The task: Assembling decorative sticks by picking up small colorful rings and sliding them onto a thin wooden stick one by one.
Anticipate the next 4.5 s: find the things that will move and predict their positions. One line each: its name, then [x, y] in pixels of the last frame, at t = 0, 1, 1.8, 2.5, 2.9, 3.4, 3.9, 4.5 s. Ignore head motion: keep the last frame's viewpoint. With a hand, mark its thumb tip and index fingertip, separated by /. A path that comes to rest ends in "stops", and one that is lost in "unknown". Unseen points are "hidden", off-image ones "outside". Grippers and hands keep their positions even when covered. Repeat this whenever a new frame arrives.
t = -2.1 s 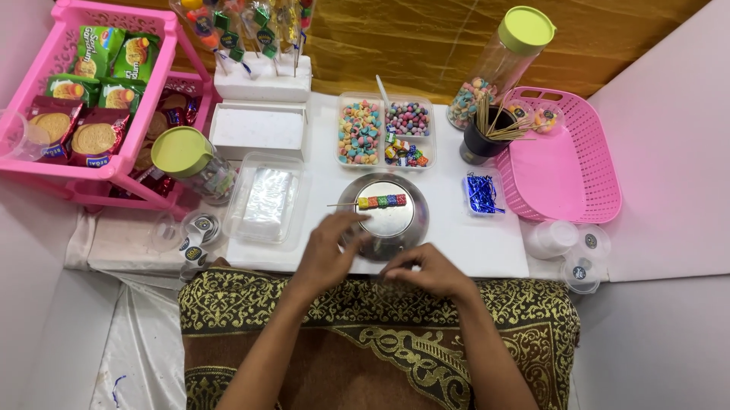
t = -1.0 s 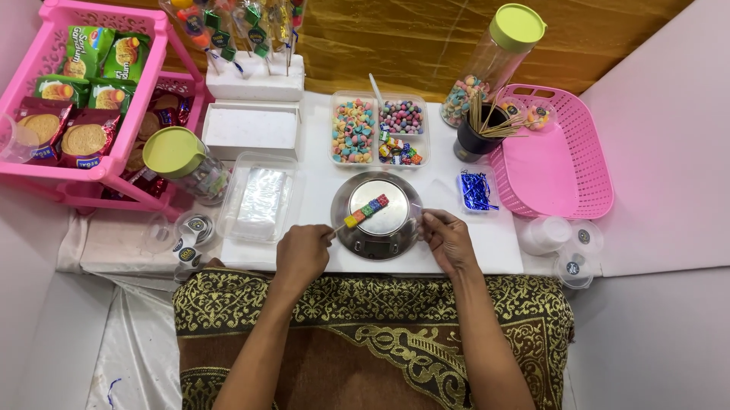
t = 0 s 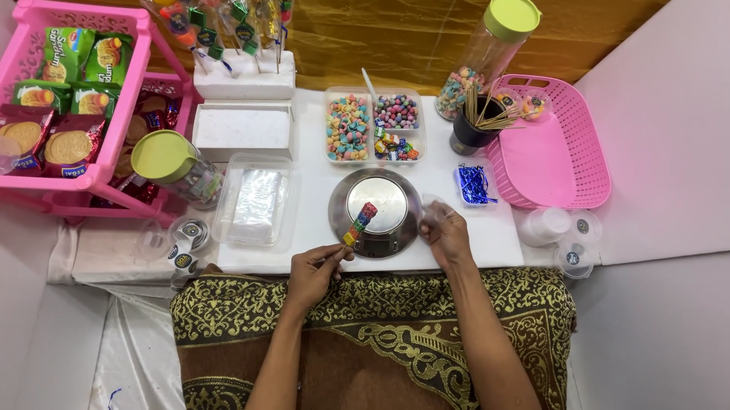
wooden stick with colorful candies: [357, 229] [364, 232] [380, 241] [381, 238] [379, 235] [379, 237] [380, 240] [388, 241]
small clear plastic bag: [432, 213] [429, 216] [436, 209] [430, 212] [419, 214] [407, 221] [399, 229] [395, 234]
left hand: [342, 252]/[348, 245] [345, 255]/[350, 248] [349, 261]/[356, 255] [350, 262]/[357, 254] [348, 262]/[355, 252] [350, 263]/[357, 254] [352, 264]/[358, 257] [362, 268]/[368, 261]
right hand: [432, 202]/[432, 209] [428, 210]/[428, 199] [435, 201]/[434, 212] [431, 202]/[432, 215] [428, 207]/[430, 206] [400, 223]/[405, 201] [397, 228]/[391, 221] [391, 238]/[387, 212]

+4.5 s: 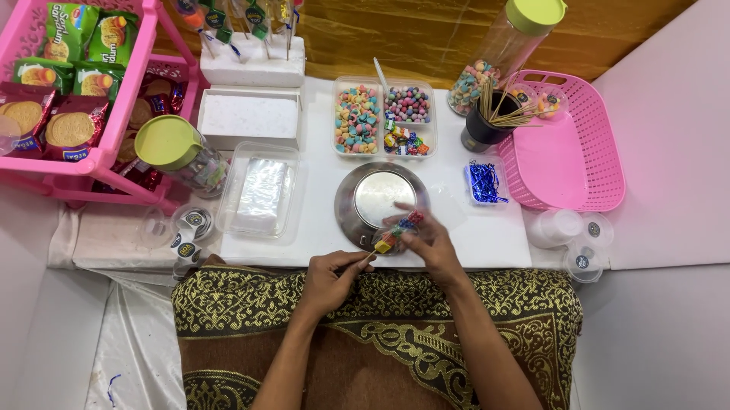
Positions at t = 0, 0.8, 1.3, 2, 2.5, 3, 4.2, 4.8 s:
wooden stick with colorful candies: [394, 237] [401, 231] [397, 226] [383, 214] [391, 223] [380, 216] [405, 226] [409, 225]
small clear plastic bag: [401, 230] [401, 228] [397, 226] [382, 216] [393, 224] [383, 216] [406, 230] [409, 230]
left hand: [365, 263]/[372, 256] [372, 264]/[378, 263] [372, 262]/[373, 237] [358, 249]/[361, 242] [362, 252]/[362, 248] [355, 247]/[354, 244] [387, 274]/[388, 245] [386, 273]/[389, 255]
right hand: [398, 234]/[393, 207] [395, 233]/[392, 226] [378, 248]/[374, 237] [382, 243]/[380, 238] [391, 239]/[392, 236] [385, 243]/[386, 247] [402, 219]/[397, 218] [411, 218]/[405, 217]

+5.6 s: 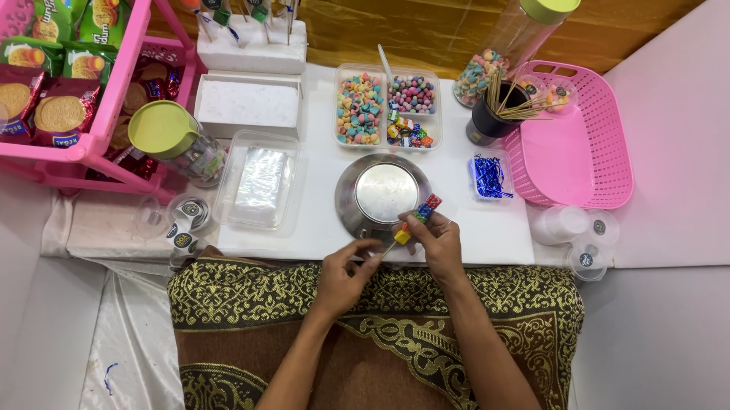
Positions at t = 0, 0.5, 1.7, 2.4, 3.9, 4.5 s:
wooden stick with colorful candies: [412, 225] [416, 222] [421, 226] [403, 206] [418, 213] [411, 228]
small clear plastic bag: [414, 227] [418, 222] [423, 226] [405, 206] [419, 207] [412, 222]
left hand: [379, 256]/[381, 247] [382, 267]/[385, 262] [394, 276]/[394, 264] [388, 256]/[387, 249] [423, 245]/[415, 230] [399, 260]/[393, 250]
right hand: [409, 218]/[402, 214] [410, 217]/[404, 213] [418, 215]/[403, 215] [383, 235]/[386, 234] [410, 245]/[410, 239] [402, 262]/[402, 254]

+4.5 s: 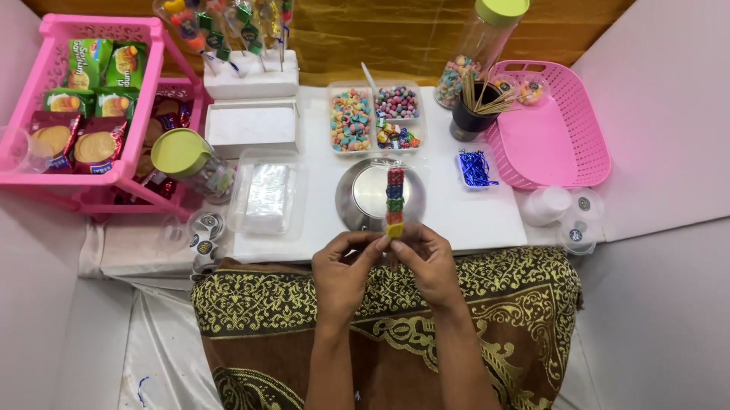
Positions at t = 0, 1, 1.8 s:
wooden stick with colorful candies: [395, 213] [413, 218] [389, 207]
small clear plastic bag: [395, 207] [415, 211] [390, 204]
left hand: [386, 240]/[381, 234] [399, 254]/[398, 241] [378, 244]/[383, 233]
right hand: [391, 245]/[390, 238] [401, 246]/[401, 233] [408, 242]/[405, 226]

